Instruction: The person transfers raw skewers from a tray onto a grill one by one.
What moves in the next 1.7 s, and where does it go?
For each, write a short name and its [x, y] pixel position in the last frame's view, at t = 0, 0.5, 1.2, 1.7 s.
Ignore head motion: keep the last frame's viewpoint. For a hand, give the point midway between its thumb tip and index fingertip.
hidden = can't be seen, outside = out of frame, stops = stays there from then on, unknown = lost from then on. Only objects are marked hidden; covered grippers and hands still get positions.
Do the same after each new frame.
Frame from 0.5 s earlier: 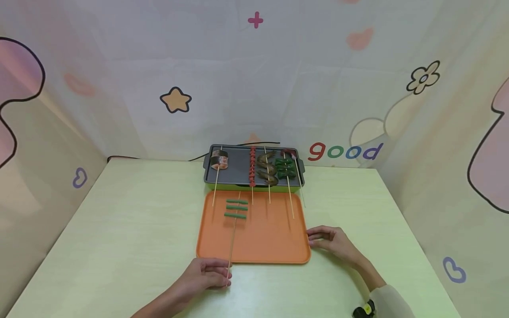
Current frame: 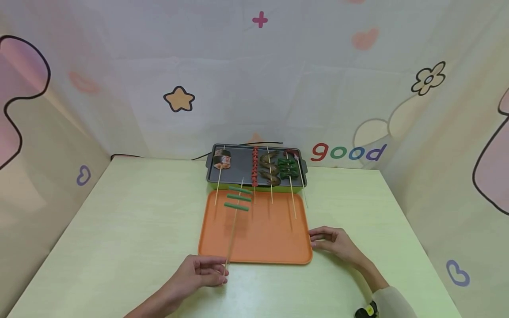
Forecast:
green bean skewer: [238, 202] [235, 165] [242, 160] [242, 164]
left hand: [231, 259] [238, 217] [244, 197] [244, 198]

